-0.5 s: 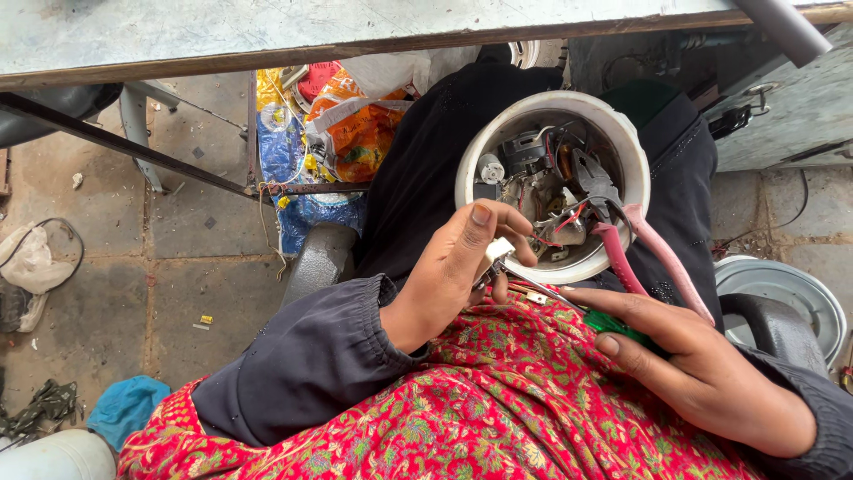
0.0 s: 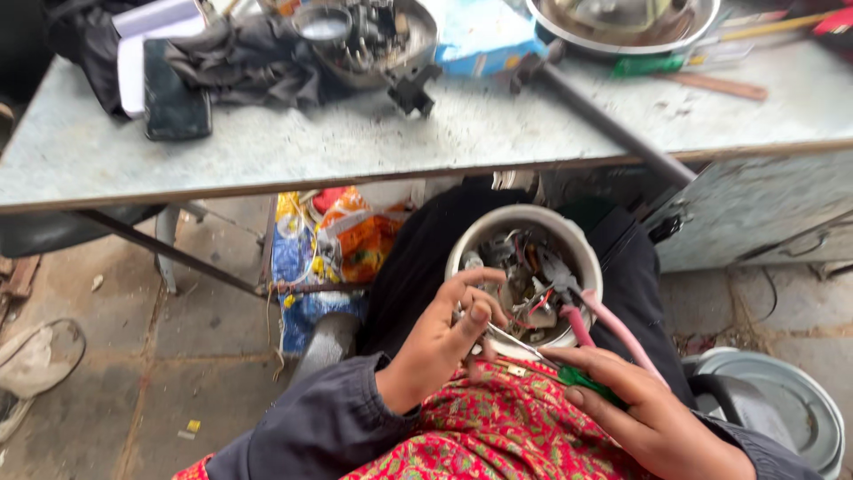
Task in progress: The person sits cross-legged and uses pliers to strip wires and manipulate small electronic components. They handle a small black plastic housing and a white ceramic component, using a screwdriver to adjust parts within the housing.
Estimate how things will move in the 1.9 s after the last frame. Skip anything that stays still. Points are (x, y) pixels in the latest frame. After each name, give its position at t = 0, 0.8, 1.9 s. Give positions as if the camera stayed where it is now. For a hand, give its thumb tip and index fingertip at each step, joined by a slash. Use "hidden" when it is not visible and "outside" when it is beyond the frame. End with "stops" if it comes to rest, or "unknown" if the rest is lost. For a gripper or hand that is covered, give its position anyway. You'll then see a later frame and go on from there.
green-handled screwdriver: (566, 372) (551, 403) (542, 407)
small white ceramic and metal component: (476, 339) (474, 373) (472, 376)
left hand: (479, 308)/(498, 286) (482, 343)/(494, 305) (471, 317)/(499, 361)
right hand: (576, 397)/(550, 352) (563, 430)/(535, 381) (555, 438)/(528, 390)

